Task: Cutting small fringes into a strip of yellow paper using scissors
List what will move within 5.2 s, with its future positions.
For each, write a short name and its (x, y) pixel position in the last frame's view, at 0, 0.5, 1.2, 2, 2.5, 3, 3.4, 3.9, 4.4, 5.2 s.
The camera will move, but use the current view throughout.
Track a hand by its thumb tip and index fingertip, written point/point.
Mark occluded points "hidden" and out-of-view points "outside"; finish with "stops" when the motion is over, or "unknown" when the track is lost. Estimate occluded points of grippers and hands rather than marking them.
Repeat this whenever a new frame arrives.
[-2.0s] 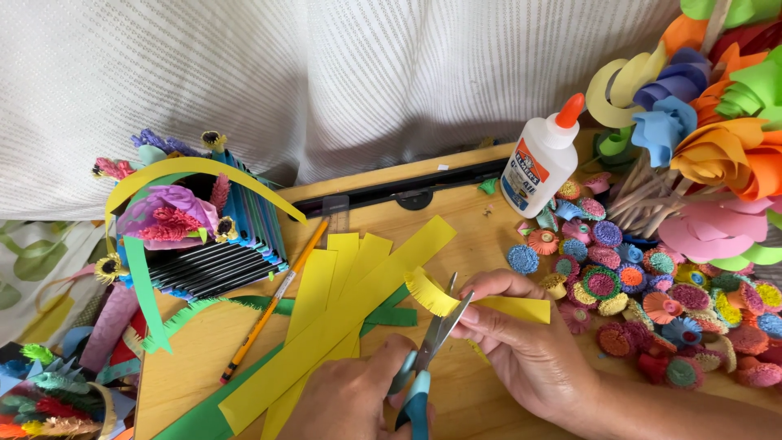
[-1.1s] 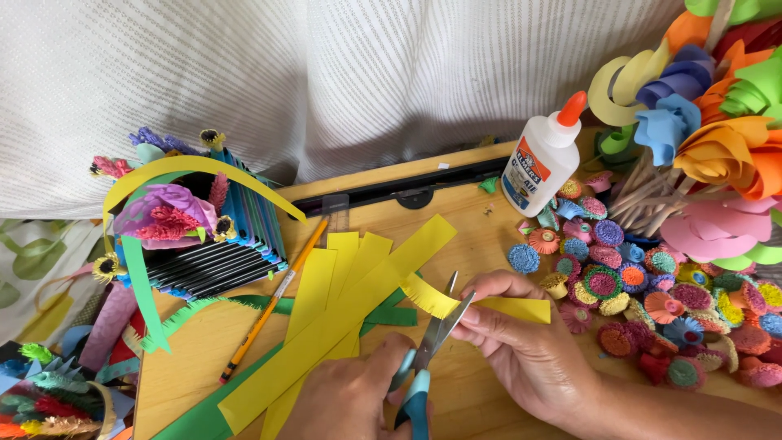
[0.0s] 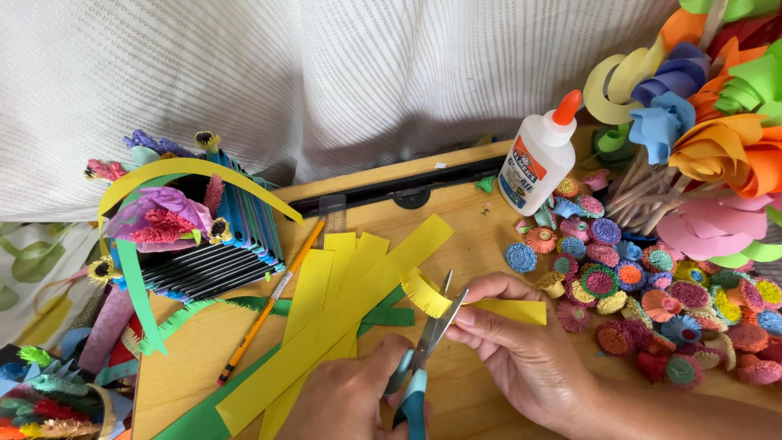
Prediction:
fringed yellow paper strip: (461, 309) (461, 309) (461, 308) (460, 307) (460, 307) (469, 293) (471, 296) (470, 299) (475, 296) (481, 305)
left hand: (427, 412)/(408, 374) (423, 411)/(407, 377) (410, 416)/(410, 379) (407, 414)/(410, 376) (403, 417)/(408, 378) (400, 424)/(398, 365) (414, 419)/(407, 366) (425, 416)/(412, 375) (439, 413)/(417, 371) (438, 413)/(418, 370)
right hand: (460, 315)/(470, 297) (459, 316)/(468, 297) (460, 312)/(468, 297) (460, 313)/(467, 296) (461, 314)/(467, 298) (468, 303)/(455, 286) (470, 303)/(464, 290) (471, 305)/(465, 296) (481, 300)/(473, 293) (484, 304)/(477, 302)

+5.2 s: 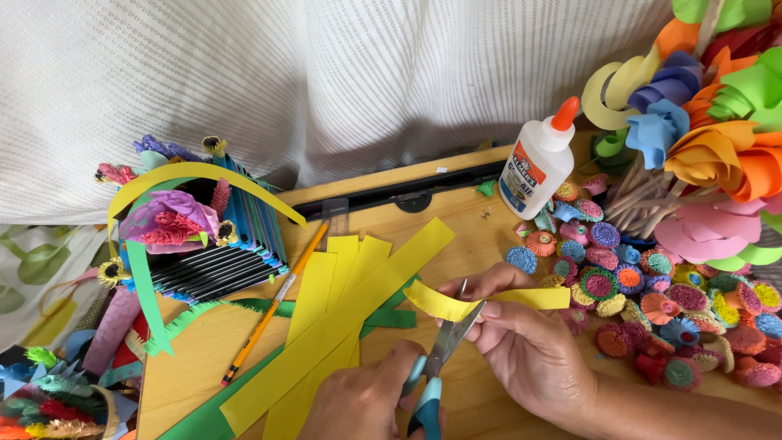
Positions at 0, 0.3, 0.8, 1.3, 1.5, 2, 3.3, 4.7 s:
teal-handled scissors: (434, 363) (433, 361) (434, 357) (433, 353) (435, 353) (440, 350) (436, 348) (426, 349)
fringed yellow paper strip: (481, 306) (479, 303) (471, 303) (469, 306) (469, 307) (473, 304) (477, 302) (463, 300)
left hand: (439, 414)/(419, 371) (440, 412)/(419, 371) (448, 410)/(428, 362) (448, 404)/(424, 366) (451, 405)/(431, 363) (460, 400)/(435, 362) (455, 393)/(439, 367) (423, 403)/(423, 369)
right hand: (484, 305)/(478, 303) (479, 307)/(472, 297) (470, 310)/(473, 302) (465, 312)/(477, 307) (465, 314)/(481, 308) (466, 313)/(486, 305) (487, 308)/(471, 289) (460, 304)/(454, 303)

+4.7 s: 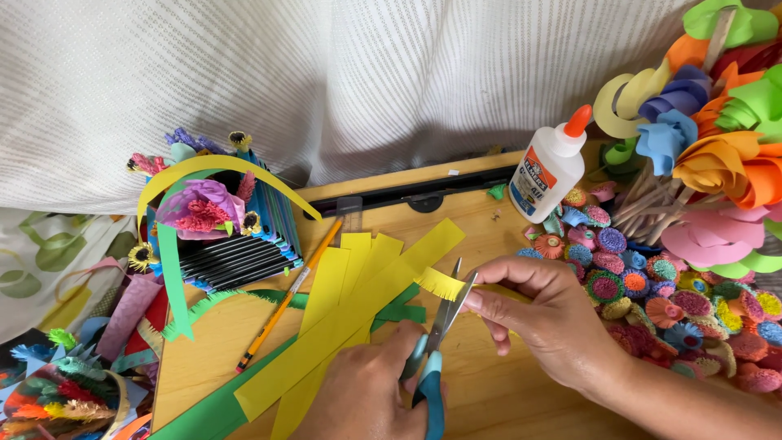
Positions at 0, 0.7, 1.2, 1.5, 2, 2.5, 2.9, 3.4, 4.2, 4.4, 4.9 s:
left hand: (429, 391)/(430, 359) (443, 391)/(430, 363) (447, 391)/(433, 359) (446, 390)/(436, 362) (440, 389)/(433, 363) (446, 396)/(433, 368) (439, 389)/(431, 365) (440, 391)/(432, 365) (435, 399)/(434, 369) (426, 389)/(431, 366) (417, 394)/(430, 363)

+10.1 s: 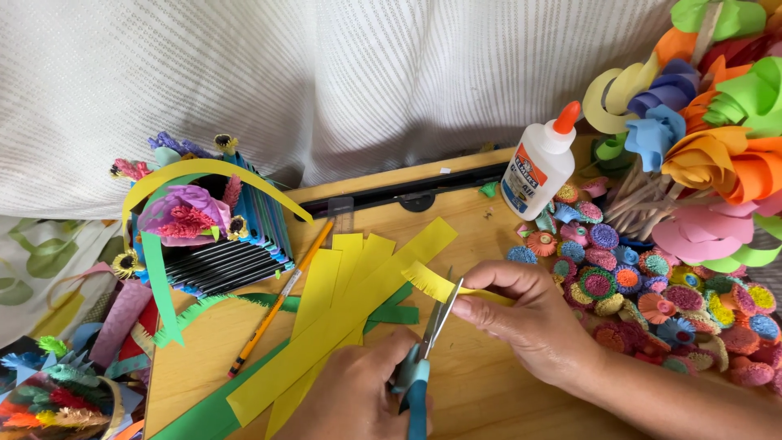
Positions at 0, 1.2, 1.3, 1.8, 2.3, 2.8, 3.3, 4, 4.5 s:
teal-handled scissors: (423, 350) (423, 346) (422, 346) (421, 347) (422, 349) (423, 349) (414, 344) (394, 351) (397, 350)
fringed yellow paper strip: (451, 292) (450, 293) (449, 292) (448, 295) (448, 295) (448, 294) (446, 292) (434, 316) (424, 304)
left hand: (422, 406)/(423, 373) (402, 397)/(419, 358) (400, 391)/(418, 358) (410, 396)/(418, 360) (412, 401)/(417, 368) (419, 403)/(420, 373) (392, 393)/(401, 350) (358, 418)/(368, 359) (365, 415)/(374, 355)
right hand: (456, 306)/(458, 301) (454, 302)/(452, 302) (452, 304)/(453, 303) (452, 307)/(454, 306) (451, 308)/(452, 307) (451, 305)/(452, 309) (456, 302)/(448, 303) (448, 314)/(451, 322) (439, 327)/(462, 315)

